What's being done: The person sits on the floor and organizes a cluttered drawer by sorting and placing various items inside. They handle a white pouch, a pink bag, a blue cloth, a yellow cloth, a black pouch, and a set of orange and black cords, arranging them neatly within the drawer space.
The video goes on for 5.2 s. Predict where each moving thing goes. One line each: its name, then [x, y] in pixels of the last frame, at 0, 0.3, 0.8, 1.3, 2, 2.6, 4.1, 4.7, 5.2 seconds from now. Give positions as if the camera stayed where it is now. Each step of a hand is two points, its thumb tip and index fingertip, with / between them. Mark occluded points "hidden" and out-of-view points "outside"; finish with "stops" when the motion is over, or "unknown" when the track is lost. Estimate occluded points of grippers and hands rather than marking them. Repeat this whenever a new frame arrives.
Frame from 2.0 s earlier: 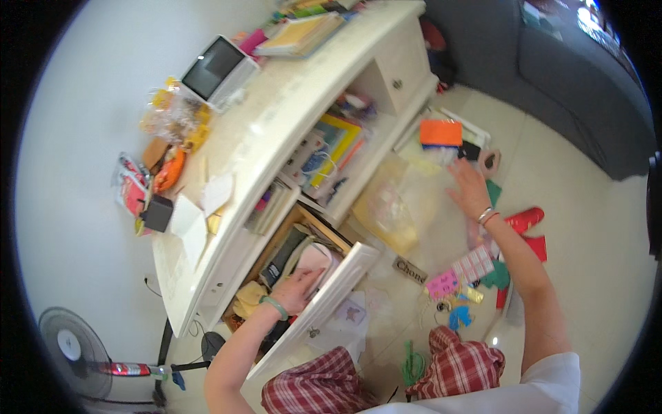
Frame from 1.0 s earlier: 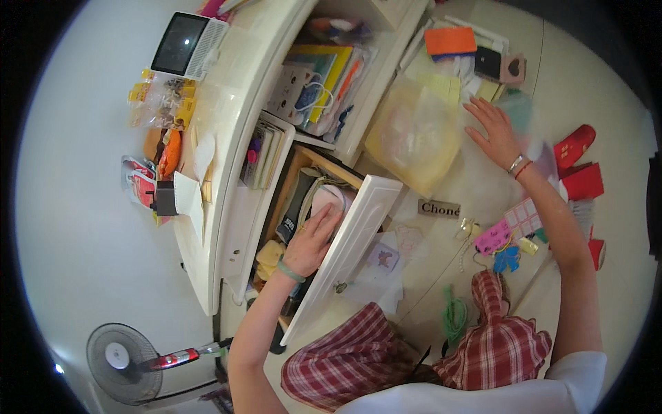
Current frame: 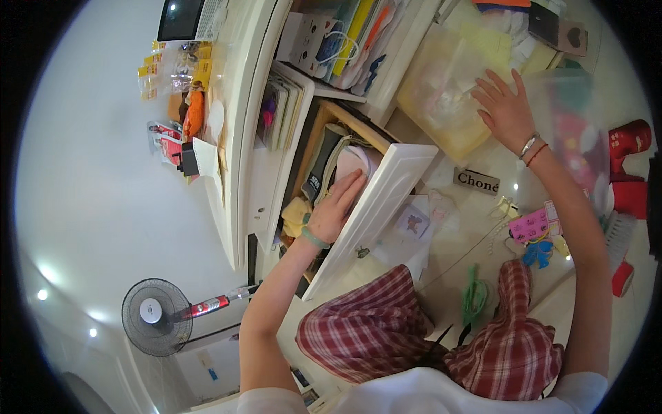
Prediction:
white wooden drawer: [350, 212] [350, 212] [345, 206] [342, 205] [353, 209] [348, 205] [348, 205] [350, 211] [331, 180]
pale pink pouch with grey trim: [353, 172] [356, 167] [350, 176] [355, 178] [360, 169] [369, 162] [376, 183] [335, 186] [335, 186]
left hand: [357, 209]/[363, 176] [353, 210]/[355, 173] [353, 218]/[355, 185] [350, 214]/[353, 191] [359, 209]/[357, 183] [384, 197]/[386, 173] [335, 217]/[318, 190] [328, 256]/[316, 237] [309, 229]/[304, 218]
right hand: [485, 112]/[477, 93] [456, 115]/[451, 94] [398, 164]/[393, 147] [400, 159]/[395, 145] [408, 144]/[404, 132] [379, 172]/[390, 168] [357, 146]/[366, 133] [369, 211]/[368, 205] [349, 174]/[345, 168]

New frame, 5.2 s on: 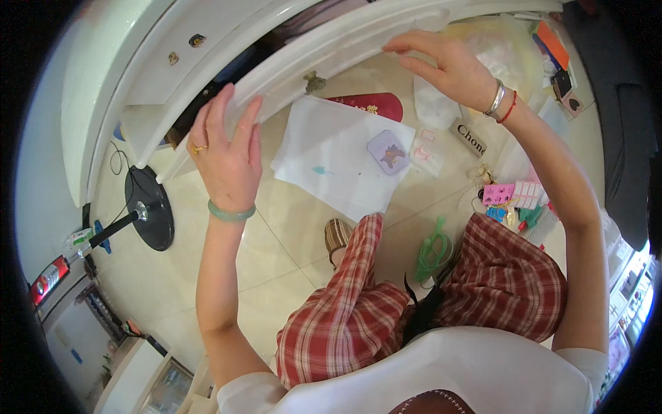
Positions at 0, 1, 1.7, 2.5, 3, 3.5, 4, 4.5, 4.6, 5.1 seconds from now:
white wooden drawer: [305, 60] [307, 95] [332, 128] stops
pale pink pouch with grey trim: [391, 64] [391, 64] [391, 64] [382, 32] [404, 48] [387, 67] stops
small lavender box: [389, 152] [413, 180] [422, 9] [344, 94] [346, 95] hidden hidden hidden hidden hidden
Chone card with black hair clip: [470, 138] [470, 138] [470, 138] [470, 138] [470, 138] [466, 135] [475, 161] [460, 170] [460, 169] [430, 106]
left hand: [252, 126]/[260, 100] [302, 161]/[299, 137] [301, 117]/[346, 83] [317, 51]/[335, 14] [318, 78]/[349, 51] [312, 119]/[349, 94] [452, 171]/[449, 167] [451, 156]/[455, 159] [445, 160]/[449, 161] [317, 166]/[319, 137]
right hand: [407, 63]/[392, 50] [456, 179]/[394, 155] outside [392, 102]/[341, 99] [409, 109]/[393, 103] [470, 146]/[480, 140] [477, 168]/[476, 168] [482, 186]/[480, 182] [485, 183]/[483, 181] [488, 110]/[477, 98]

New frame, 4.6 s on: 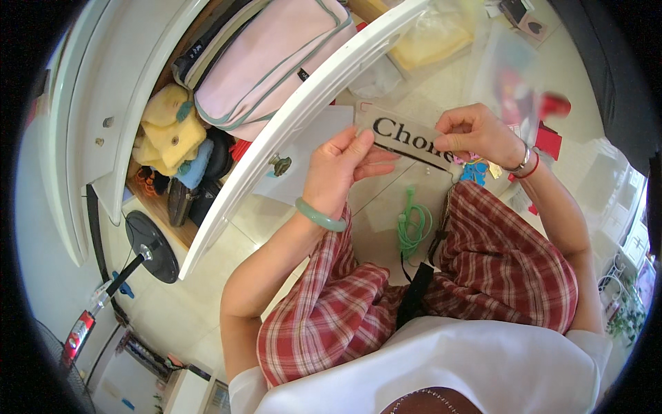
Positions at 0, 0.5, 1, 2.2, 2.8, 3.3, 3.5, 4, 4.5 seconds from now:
pale pink pouch with grey trim: [272, 62] [272, 62] [272, 62] [272, 62] [272, 62] [272, 62] [272, 62] [272, 62] [277, 47]
Chone card with black hair clip: [408, 138] [320, 84] [260, 151] [252, 160] [246, 162] stops
pearl hair clip: [436, 162] [436, 162] [436, 162] [436, 162] [436, 162] [436, 162] [441, 162] [314, 62] [131, 134]
pink stencil ruler: [472, 153] [472, 153] [472, 153] [472, 153] [466, 152] [468, 167] stops
left hand: [375, 134]/[387, 133] [230, 185]/[223, 158] [180, 171]/[188, 141] [203, 202]/[177, 172] [209, 245]/[211, 227] [374, 211]/[381, 199] [388, 207]/[393, 196] [302, 143]/[325, 113] [224, 76]/[232, 46]
right hand: [439, 146]/[439, 145] [365, 62]/[339, 56] [226, 156]/[221, 165] [223, 143]/[219, 143] [469, 158]/[466, 141] [461, 167]/[464, 155] [457, 165]/[461, 158] [484, 63]/[468, 40] [284, 17]/outside

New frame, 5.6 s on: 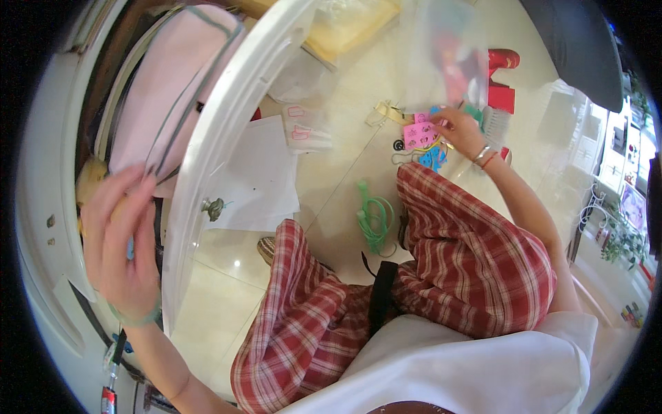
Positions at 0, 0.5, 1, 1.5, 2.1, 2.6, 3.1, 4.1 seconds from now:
pink stencil ruler: [420, 135] [447, 129] [334, 179] [354, 176] [351, 175] [346, 174] [343, 170] [347, 182]
gold bookmark with tassel: [391, 112] [391, 112] [391, 112] [387, 115] [391, 123] [424, 109] [488, 100] [357, 181]
left hand: [153, 212]/[145, 179] [361, 177]/[363, 160] [351, 165]/[349, 161] [370, 164]/[371, 162] [367, 164]/[369, 161] [358, 162]/[361, 158] [352, 163]/[357, 159] [360, 168]/[363, 164]
right hand: [435, 129]/[432, 118] [456, 113]/[454, 109] [416, 131]/[410, 120] [398, 128]/[400, 113] [397, 131]/[402, 118] [427, 115]/[425, 114] [490, 108]/[484, 102] [400, 159]/[401, 153]

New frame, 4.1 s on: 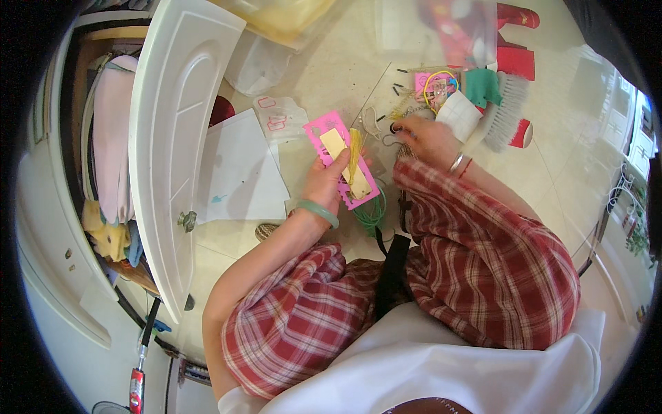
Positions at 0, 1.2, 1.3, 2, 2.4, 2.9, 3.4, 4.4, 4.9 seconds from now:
pink stencil ruler: [342, 160] [347, 160] [348, 160] [348, 159] [347, 161] [351, 159] [358, 152] [378, 178] [366, 179]
gold bookmark with tassel: [344, 162] [351, 162] [352, 162] [350, 162] [351, 163] [355, 162] [358, 152] [371, 154] [361, 156]
black smiley hair clip: [397, 128] [430, 105] [434, 101] [407, 75] [409, 77] [476, 58] [373, 146] [371, 199] [379, 181]
blue shaped stencil: [426, 132] [426, 132] [426, 132] [426, 132] [426, 132] [426, 132] [426, 132] [426, 132] [412, 125]
left hand: [347, 148]/[354, 142] [354, 150]/[361, 143] [354, 149]/[362, 143] [353, 151]/[361, 143] [354, 151]/[360, 143] [358, 149]/[366, 142] [360, 142]/[369, 132] [382, 175]/[393, 166] [384, 171]/[384, 164]
right hand: [398, 134]/[400, 127] [447, 98]/[436, 102] [453, 95]/[437, 98] [470, 108]/[472, 107] [425, 94]/[433, 90] [502, 62]/[482, 57] [405, 185]/[409, 174] [391, 196]/[387, 190] [416, 117]/[418, 104]

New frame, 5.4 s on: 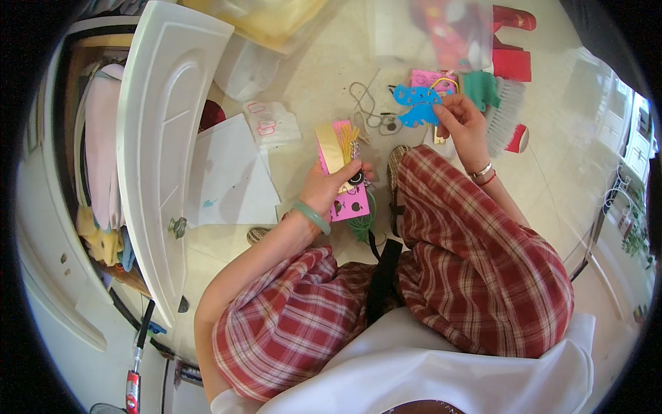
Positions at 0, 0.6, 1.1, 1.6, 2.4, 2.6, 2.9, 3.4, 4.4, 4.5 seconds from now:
pink stencil ruler: [343, 172] [355, 177] [348, 172] [347, 169] [347, 159] [345, 171] [344, 168] [339, 168] [335, 155] [335, 156]
gold bookmark with tassel: [333, 155] [354, 134] [358, 90] stops
black smiley hair clip: [356, 171] [368, 163] [361, 154] [358, 150] hidden hidden hidden hidden hidden hidden
blue shaped stencil: [418, 106] [376, 183] [369, 175] [369, 171] [356, 159] [344, 171] [344, 166] [338, 166] [336, 157] [335, 156]
pink stencil ruler with wavy edge: [432, 80] [432, 80] [429, 89] [471, 61] [380, 159] [361, 180] [364, 177] [360, 177] [357, 167] [357, 167]
gold panda bookmark with tassel: [441, 132] [441, 132] [441, 132] [441, 132] [441, 132] [441, 132] [448, 131] [474, 135] [356, 140] [354, 139]
left hand: [359, 160]/[358, 154] [375, 177]/[371, 160] [366, 171]/[359, 158] [362, 167]/[358, 157] [363, 154]/[362, 143] [363, 170]/[360, 160] [364, 166]/[362, 157] [361, 163]/[360, 157] [360, 152]/[358, 142] [360, 151]/[358, 141]
right hand: [436, 107]/[439, 106] [387, 164]/[385, 158] [432, 93]/[432, 75] [486, 59]/[484, 56] [383, 139]/[384, 134] [375, 159]/[372, 158] [446, 130]/[458, 127] [471, 128]/[467, 121] [378, 152]/[387, 153] [376, 151]/[386, 151]

